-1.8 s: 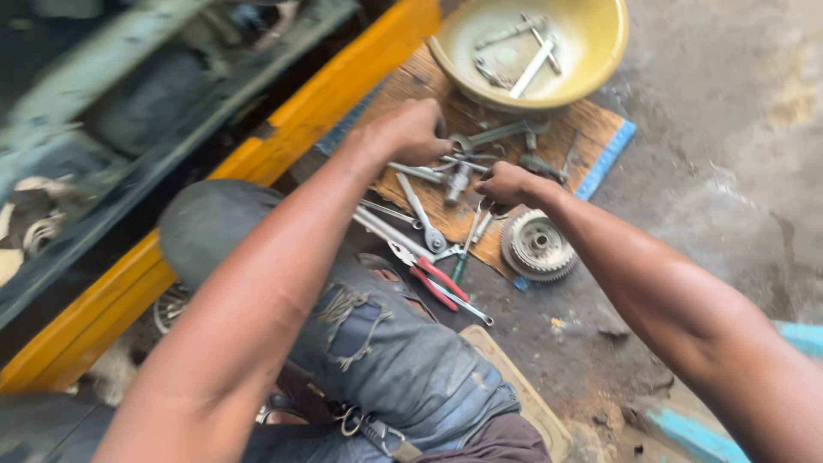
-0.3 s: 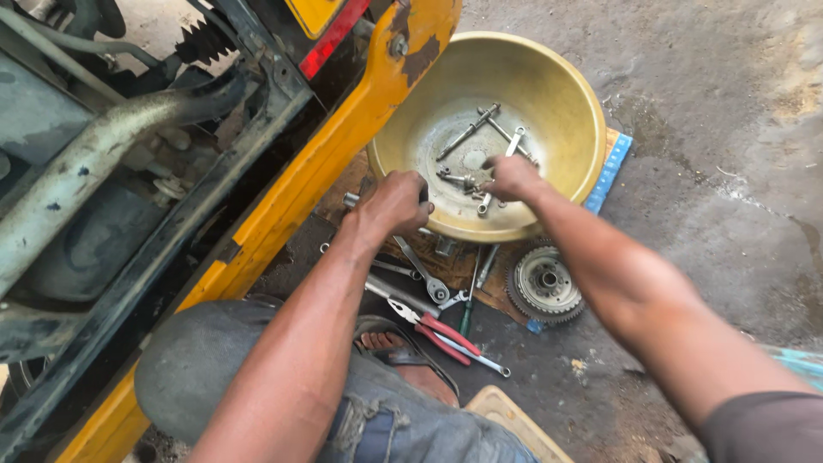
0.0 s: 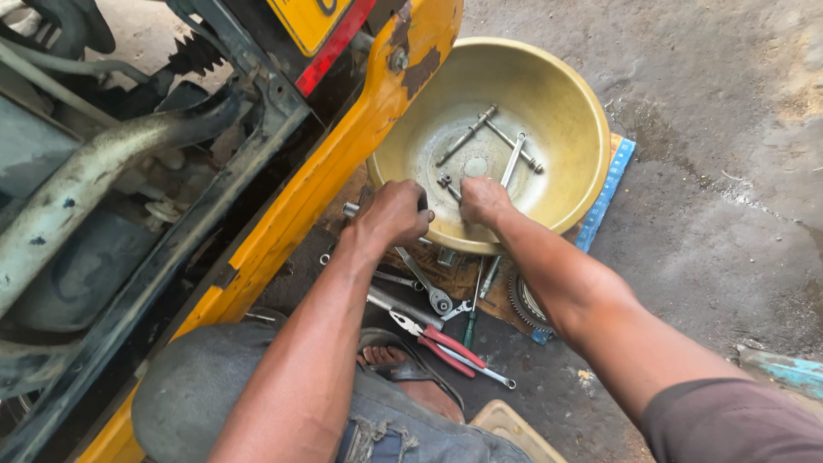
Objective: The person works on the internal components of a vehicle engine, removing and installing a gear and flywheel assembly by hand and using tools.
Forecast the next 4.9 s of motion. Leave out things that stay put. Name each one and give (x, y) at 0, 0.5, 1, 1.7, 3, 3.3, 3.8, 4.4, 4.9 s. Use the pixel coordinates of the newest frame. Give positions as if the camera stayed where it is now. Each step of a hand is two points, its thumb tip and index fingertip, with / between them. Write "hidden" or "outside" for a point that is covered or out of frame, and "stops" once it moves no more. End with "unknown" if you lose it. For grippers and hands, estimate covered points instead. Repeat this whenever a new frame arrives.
toothed metal flywheel: (534, 300) (534, 300) (534, 300) (544, 309) outside outside outside outside outside
short steel bolt: (454, 193) hidden hidden (489, 400) hidden hidden hidden hidden hidden
left hand: (427, 213)/(417, 210) (446, 181)/(457, 203) (476, 220)/(462, 241) (471, 222)/(455, 240) outside outside outside outside outside
right hand: (471, 210)/(470, 203) (477, 175)/(482, 181) (568, 268)/(583, 256) (560, 283)/(574, 281) outside outside outside outside outside

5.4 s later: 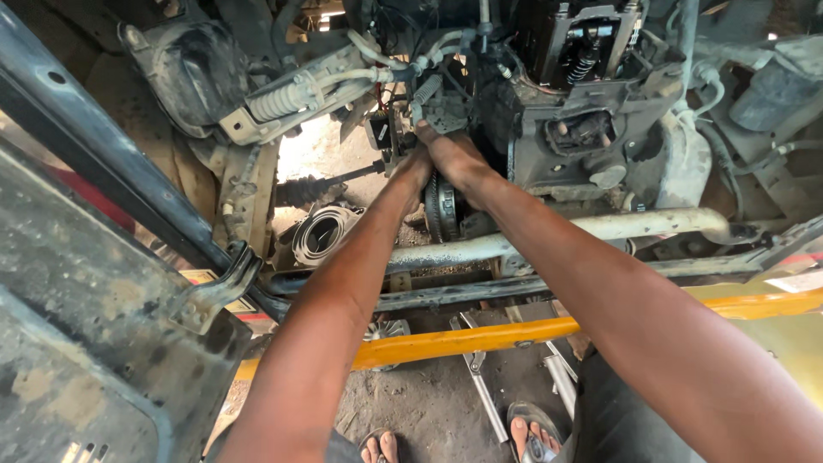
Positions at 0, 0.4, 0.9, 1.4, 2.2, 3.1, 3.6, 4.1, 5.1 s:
toothed metal flywheel: (441, 203) (448, 201) (458, 182) (461, 179) (448, 165) (464, 159) (463, 158) (467, 161) (468, 162)
left hand: (430, 136)/(432, 156) (434, 138)/(458, 150) (411, 144)/(430, 153) (425, 149)/(442, 149) (456, 176)/(459, 177) (470, 181)/(477, 190) (470, 179)/(476, 189) (466, 177)/(474, 190) (463, 169)/(472, 186)
right hand: (420, 123)/(435, 135) (429, 141)/(427, 122) (385, 171)/(385, 156) (394, 168)/(394, 156) (403, 123)/(391, 110) (382, 144)/(382, 126) (392, 147)/(388, 137) (392, 154)/(390, 135) (406, 154)/(401, 142)

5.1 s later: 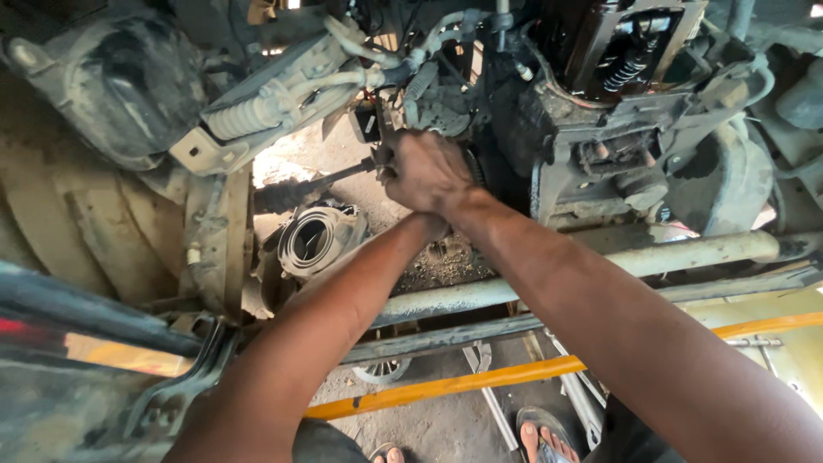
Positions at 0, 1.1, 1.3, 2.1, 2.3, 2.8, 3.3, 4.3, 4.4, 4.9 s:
left hand: (461, 176)/(471, 193) (485, 193)/(496, 214) (486, 193)/(497, 214) (476, 182)/(491, 204) (477, 187)/(491, 210) (468, 189)/(480, 217) (464, 182)/(473, 203) (463, 183)/(471, 198) (462, 183)/(471, 195) (458, 186)/(467, 205)
right hand: (396, 179)/(389, 162) (385, 166)/(394, 140) (387, 166)/(393, 135) (385, 175)/(398, 157) (390, 172)/(403, 160) (391, 176)/(407, 161) (391, 175)/(400, 147) (379, 177)/(404, 154) (380, 178)/(408, 159) (380, 178)/(405, 162)

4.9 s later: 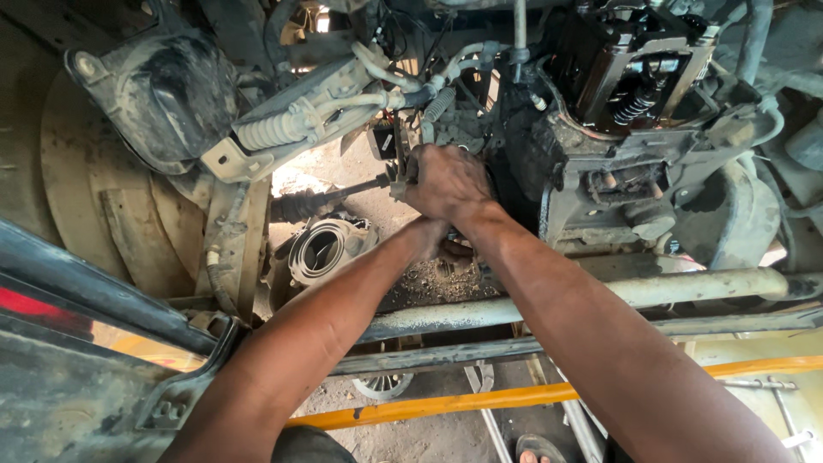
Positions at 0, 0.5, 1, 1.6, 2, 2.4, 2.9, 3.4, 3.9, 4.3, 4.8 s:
left hand: (471, 206)/(479, 225) (473, 211)/(480, 223) (482, 213)/(488, 224) (475, 206)/(489, 226) (475, 208)/(485, 236) (463, 205)/(474, 230) (474, 204)/(485, 223) (466, 213)/(476, 242) (466, 204)/(478, 230) (449, 203)/(454, 219) (422, 226)/(411, 201)
right hand: (397, 195)/(422, 181) (394, 193)/(418, 165) (401, 192)/(416, 170) (409, 190)/(421, 166) (406, 191)/(421, 168) (407, 191)/(418, 157) (416, 190)/(422, 176) (405, 187)/(418, 162) (415, 191)/(416, 162) (410, 185)/(424, 170) (423, 176)/(423, 167)

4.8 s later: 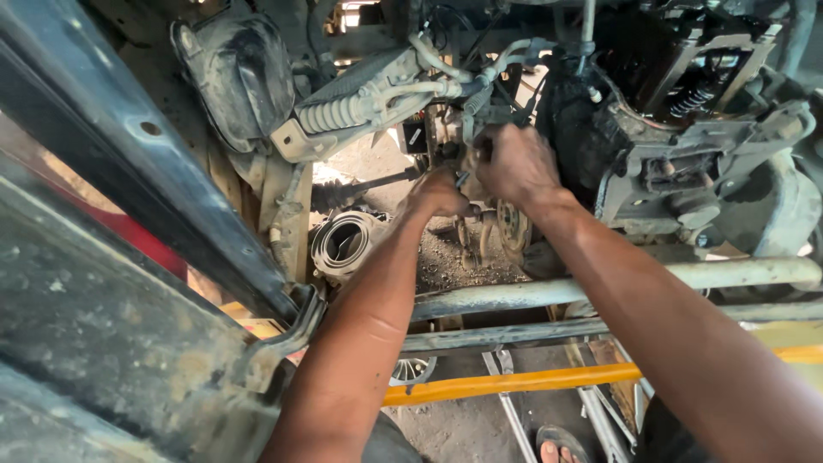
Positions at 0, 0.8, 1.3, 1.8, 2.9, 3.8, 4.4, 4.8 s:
toothed metal flywheel: (517, 212) (515, 217) (514, 215) (527, 192) (526, 206) (535, 212) stops
short steel bolt: (469, 210) (468, 216) (466, 209) hidden (479, 203) (498, 223) (502, 219) (504, 217)
left hand: (464, 214)/(451, 190) (442, 222)/(448, 204) (441, 216)/(447, 197) (435, 219)/(433, 205) (461, 209)/(462, 200) (492, 227)/(496, 224) (507, 217)/(512, 216) (497, 209)/(497, 223)
right hand: (481, 161)/(479, 154) (506, 194)/(506, 185) (503, 214)/(494, 181) (485, 260)/(479, 238) (474, 162)/(458, 151) (494, 151)/(493, 132) (493, 144)/(491, 127) (503, 157)/(497, 140)

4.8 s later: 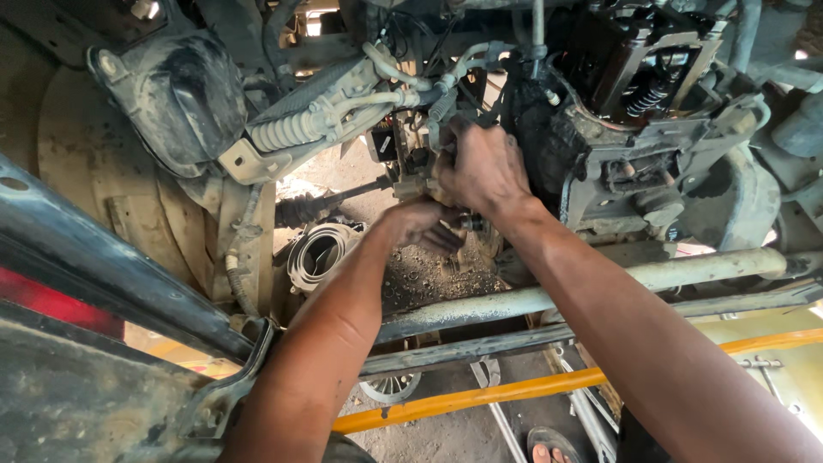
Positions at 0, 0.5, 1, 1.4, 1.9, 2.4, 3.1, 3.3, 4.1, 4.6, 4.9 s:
left hand: (460, 215)/(462, 229) (470, 216)/(476, 219) (450, 210)/(458, 226) (468, 210)/(473, 215) (451, 199)/(464, 214) (472, 225)/(478, 211) (453, 190)/(466, 207) (467, 223)/(472, 213) (459, 212)/(463, 231) (473, 212)/(471, 211) (458, 213)/(470, 211)
right hand: (459, 165)/(452, 147) (447, 160)/(447, 144) (459, 162)/(454, 150) (448, 160)/(451, 148) (448, 163)/(450, 151) (443, 159)/(448, 149) (448, 166)/(449, 150) (443, 165)/(449, 150) (447, 173)/(451, 159) (442, 171)/(450, 154) (443, 167)/(446, 153)

